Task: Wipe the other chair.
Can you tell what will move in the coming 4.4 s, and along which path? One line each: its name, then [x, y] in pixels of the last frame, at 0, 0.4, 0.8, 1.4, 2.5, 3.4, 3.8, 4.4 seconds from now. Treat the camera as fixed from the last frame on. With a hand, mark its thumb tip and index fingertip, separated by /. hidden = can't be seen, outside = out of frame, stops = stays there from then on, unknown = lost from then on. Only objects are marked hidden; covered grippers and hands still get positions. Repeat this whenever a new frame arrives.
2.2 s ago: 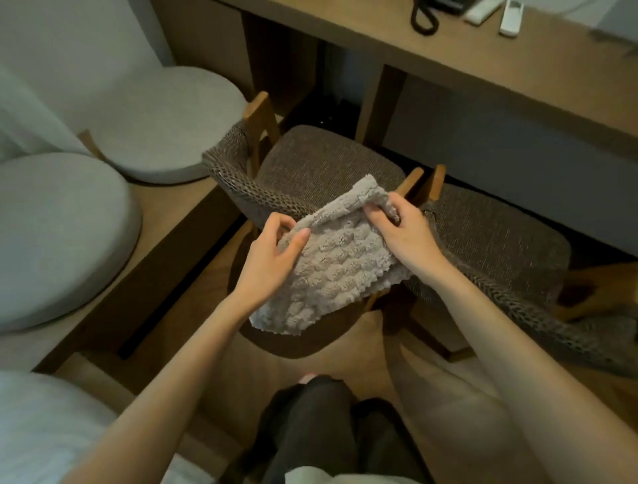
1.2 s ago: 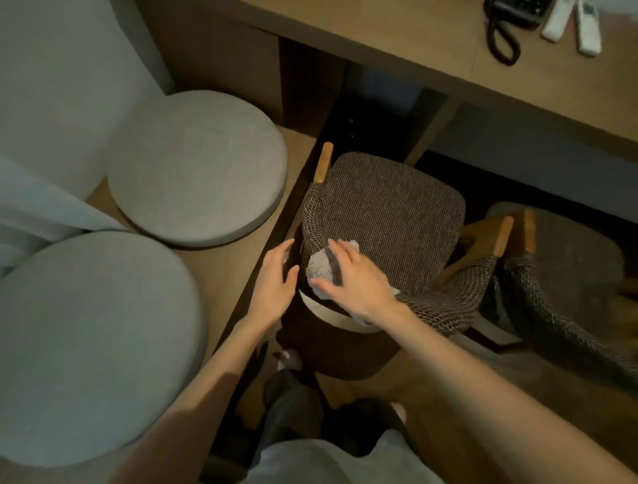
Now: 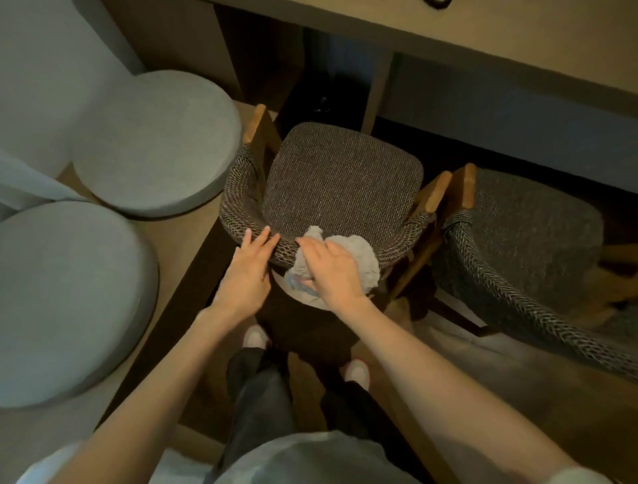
gray textured cloth: [337, 259] [333, 264] [388, 254] [398, 238] [487, 323] outside outside outside
woven chair with wooden arms: [533, 259] [533, 259] [533, 259] [533, 259] [533, 259] [517, 257] [510, 270] [550, 279]
left hand: [263, 266]/[274, 227] [300, 268]/[299, 231] [341, 278]/[335, 241] [355, 280]/[345, 248] [451, 275]/[462, 251] [575, 321]/[505, 292] [584, 359]/[514, 323] outside/[572, 321]
right hand: [301, 284]/[304, 240] [353, 282]/[340, 250] [408, 268]/[398, 240] [406, 246]/[398, 242] [535, 292]/[531, 296] outside outside outside

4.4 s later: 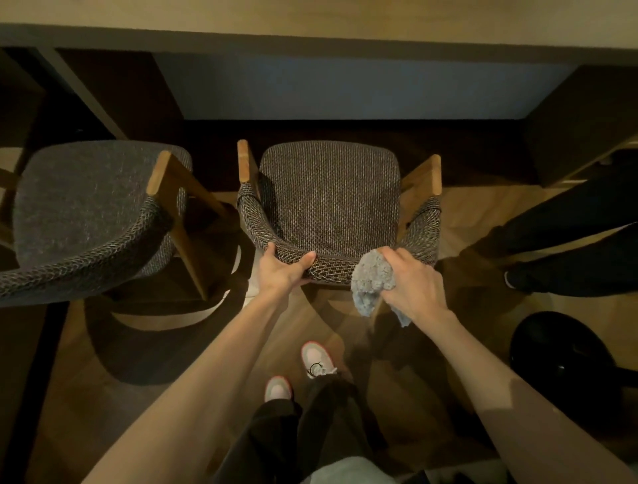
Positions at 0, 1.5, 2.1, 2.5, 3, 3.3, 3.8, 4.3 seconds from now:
gray textured cloth: [374, 281] [63, 264] outside [13, 300] [78, 320] [116, 315] [84, 305] outside
woven chair with wooden arms: [88, 220] [88, 220] [58, 218] [55, 221] [74, 238] [87, 239] [34, 233] outside
woven chair with wooden arms: [334, 213] [359, 184] stops
left hand: [312, 257]/[273, 244] outside outside outside outside [8, 317]/outside outside outside
right hand: [377, 288]/[379, 250] [49, 277]/[47, 207] outside [18, 299]/[16, 276] [91, 316]/[81, 292] [127, 311]/[113, 286] [73, 302]/[71, 271] outside

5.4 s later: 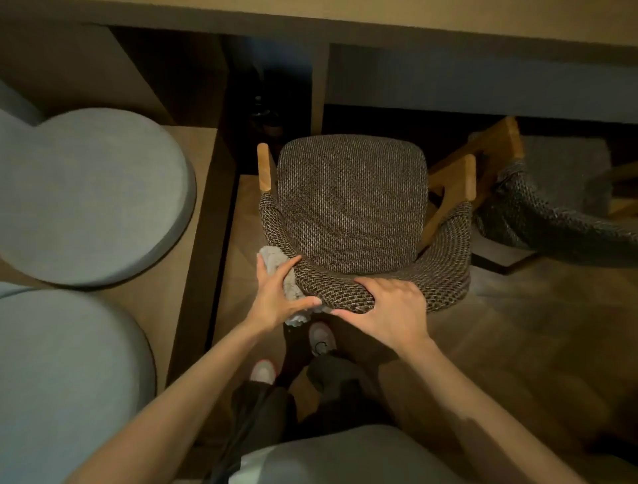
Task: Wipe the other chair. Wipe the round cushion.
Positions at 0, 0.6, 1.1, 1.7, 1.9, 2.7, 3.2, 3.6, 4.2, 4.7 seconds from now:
gray textured cloth: [286, 284] [294, 272] [323, 274] [44, 274] [18, 234] [22, 131] [41, 146] [47, 150] [116, 188] [56, 170]
woven chair with wooden arms: [357, 220] [351, 215] [373, 213] [399, 202] stops
left hand: [319, 301]/[298, 255] [328, 289]/[311, 245] [334, 268]/[325, 238] [66, 278]/[19, 187] [38, 227]/outside [24, 160]/outside outside/[0, 166] outside [102, 214]/[116, 235] [25, 204]/[27, 213]
right hand: [334, 310]/[357, 280] [339, 295]/[373, 279] [382, 278]/[405, 253] [138, 233]/[154, 239] [75, 190]/[100, 172] outside/[5, 60] [28, 98]/[55, 105] [55, 108]/[60, 106] [119, 142]/[127, 137] [85, 127]/[100, 128]

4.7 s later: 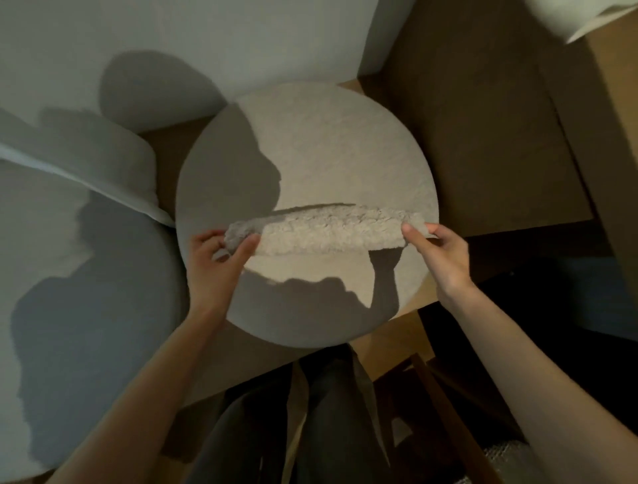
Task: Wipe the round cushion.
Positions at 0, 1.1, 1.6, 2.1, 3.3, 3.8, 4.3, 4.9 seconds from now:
gray textured cloth: [324, 232] [303, 228] [305, 215] [326, 112] [394, 288] [437, 250] [405, 248] [404, 179]
left hand: [256, 236]/[245, 249] [284, 236]/[282, 204] [289, 185]/[289, 183] [317, 110]/[316, 90] [405, 298]/[407, 285] [433, 222]/[423, 218] [371, 253]/[385, 233] [391, 176]/[391, 155]
right hand: [403, 227]/[409, 232] [300, 233]/[313, 203] [324, 204]/[320, 193] [329, 110]/[330, 87] [414, 307]/[419, 303] [457, 238]/[454, 229] [383, 260]/[395, 238] [396, 183]/[405, 164]

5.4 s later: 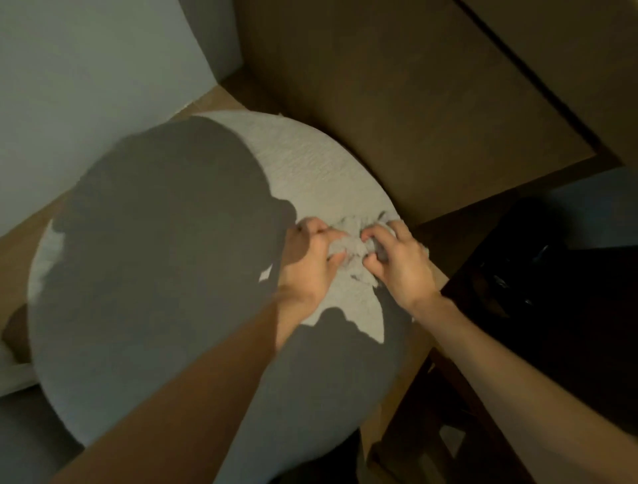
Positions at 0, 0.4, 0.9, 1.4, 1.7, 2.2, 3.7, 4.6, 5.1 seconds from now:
gray textured cloth: [352, 247] [347, 375] [154, 168] [188, 237] [255, 349] [161, 301] [338, 386] [332, 483] [250, 452]
left hand: [342, 246]/[344, 228] [336, 379]/[343, 351] [124, 171]/[123, 141] [157, 239]/[159, 228] [228, 361]/[236, 339] [123, 313]/[137, 291] [326, 429]/[315, 388] [239, 439]/[245, 400] [166, 477]/[185, 441]
right hand: [370, 256]/[363, 240] [359, 379]/[353, 362] [179, 154]/[159, 139] [208, 230]/[193, 215] [275, 354]/[259, 337] [188, 298]/[172, 279] [348, 379]/[333, 373] outside/[324, 455] outside/[229, 473]

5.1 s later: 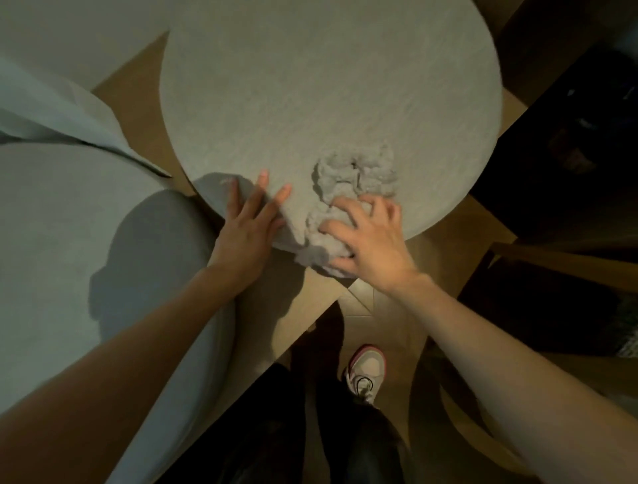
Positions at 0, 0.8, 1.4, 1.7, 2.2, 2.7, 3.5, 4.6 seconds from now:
gray textured cloth: [347, 208] [375, 220] outside [459, 43] [490, 103] [503, 107] [343, 268] [261, 266]
left hand: [273, 235]/[288, 208] [218, 175]/[224, 137] [389, 62]/[384, 13] [405, 67]/[395, 17] [409, 72]/[401, 34] [432, 81]/[418, 49] [212, 244]/[221, 215] [174, 321]/[159, 281]
right hand: [331, 259]/[328, 230] [353, 250]/[348, 217] [453, 3]/outside [444, 40]/[467, 16] [480, 93]/[501, 74] [474, 113]/[483, 97] [319, 279]/[320, 248] [254, 296]/[233, 276]

